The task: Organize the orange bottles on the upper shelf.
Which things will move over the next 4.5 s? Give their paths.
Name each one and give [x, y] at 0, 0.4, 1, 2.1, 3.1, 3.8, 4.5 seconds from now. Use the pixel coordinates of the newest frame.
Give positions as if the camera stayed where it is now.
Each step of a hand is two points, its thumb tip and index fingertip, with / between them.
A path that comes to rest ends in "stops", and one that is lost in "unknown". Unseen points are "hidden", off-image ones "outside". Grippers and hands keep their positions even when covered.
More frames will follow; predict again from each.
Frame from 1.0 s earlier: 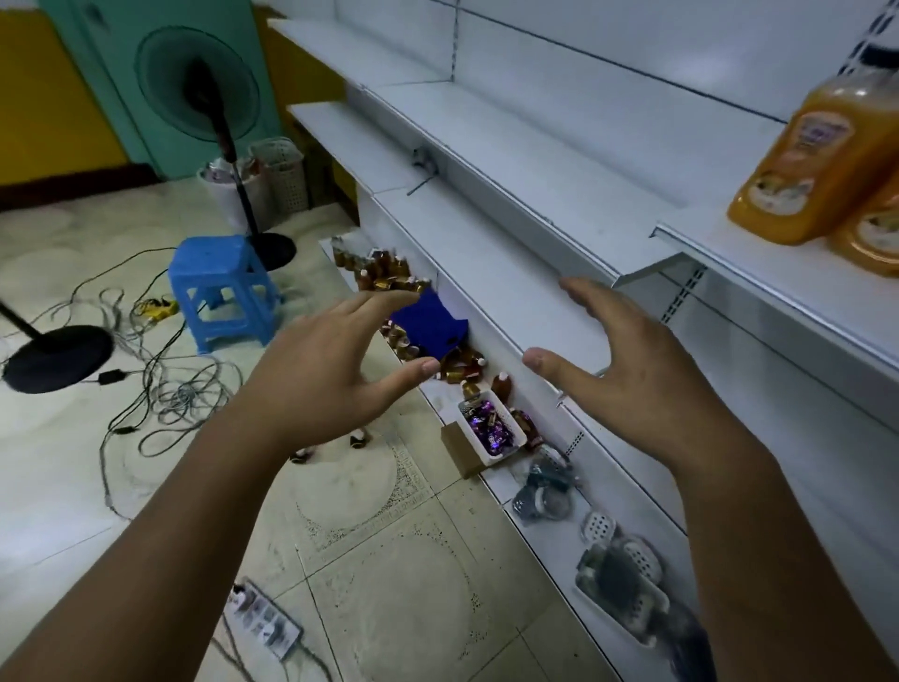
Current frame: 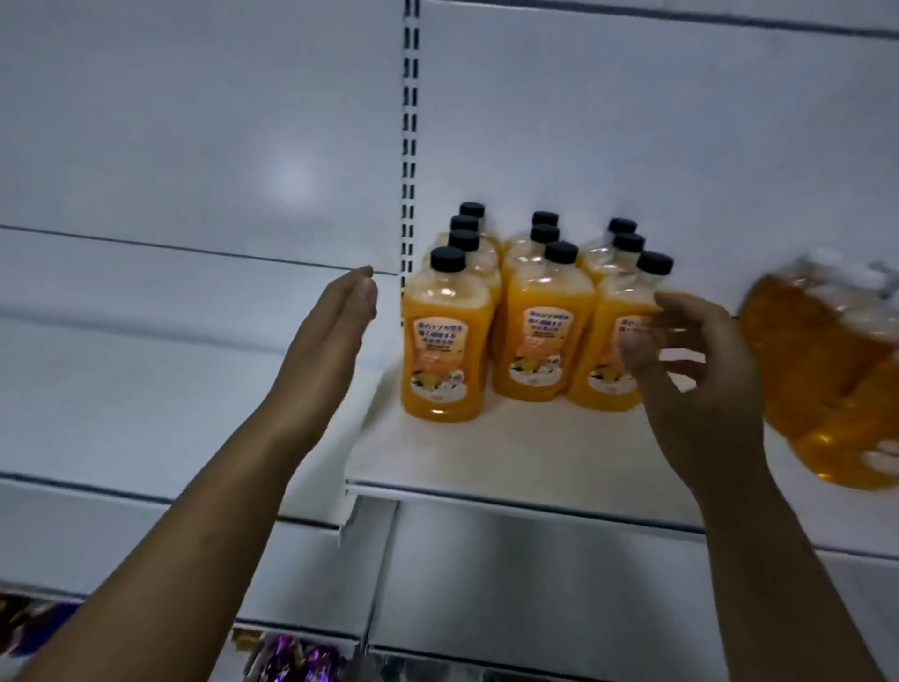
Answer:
left hand: [368, 275]/[372, 263] [407, 234]/[435, 258] [418, 262]/[469, 283] [409, 246]/[458, 266] [411, 251]/[461, 267] [481, 367]/[439, 295] [481, 386]/[457, 308]
right hand: [630, 332]/[655, 300] [677, 268]/[652, 268] [607, 325]/[613, 294] [661, 290]/[613, 284] [616, 321]/[606, 294] [592, 362]/[611, 302] [585, 373]/[610, 308]

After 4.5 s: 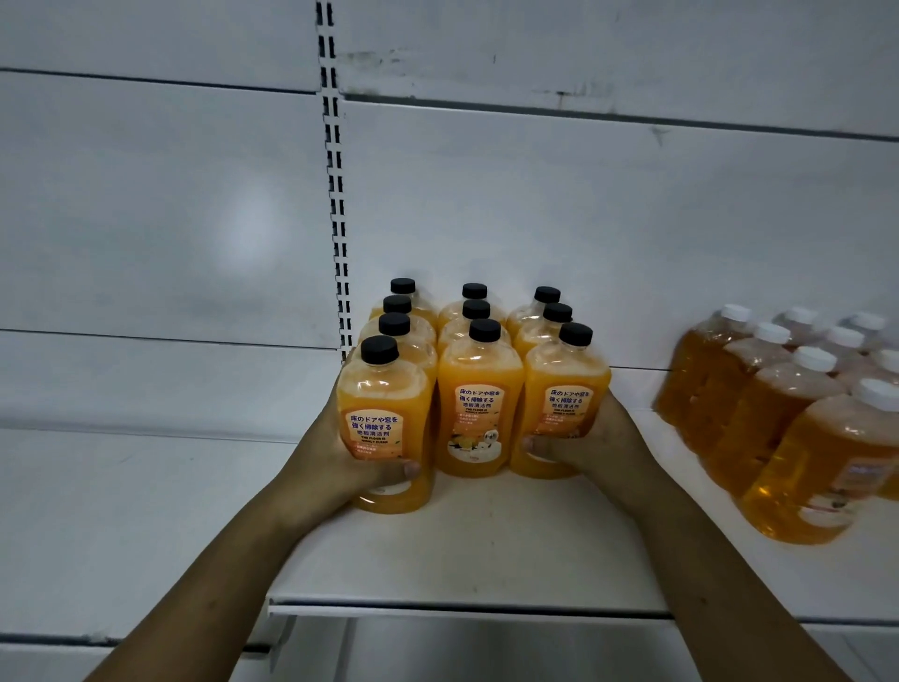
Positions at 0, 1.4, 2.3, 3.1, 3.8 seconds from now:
left hand: [416, 473]/[395, 386] [420, 473]/[395, 392] [420, 470]/[394, 390] [333, 351]/[396, 364] [333, 354]/[400, 365]
right hand: [528, 445]/[549, 373] [521, 442]/[551, 367] [523, 445]/[550, 370] [535, 412]/[540, 363] [534, 411]/[541, 363]

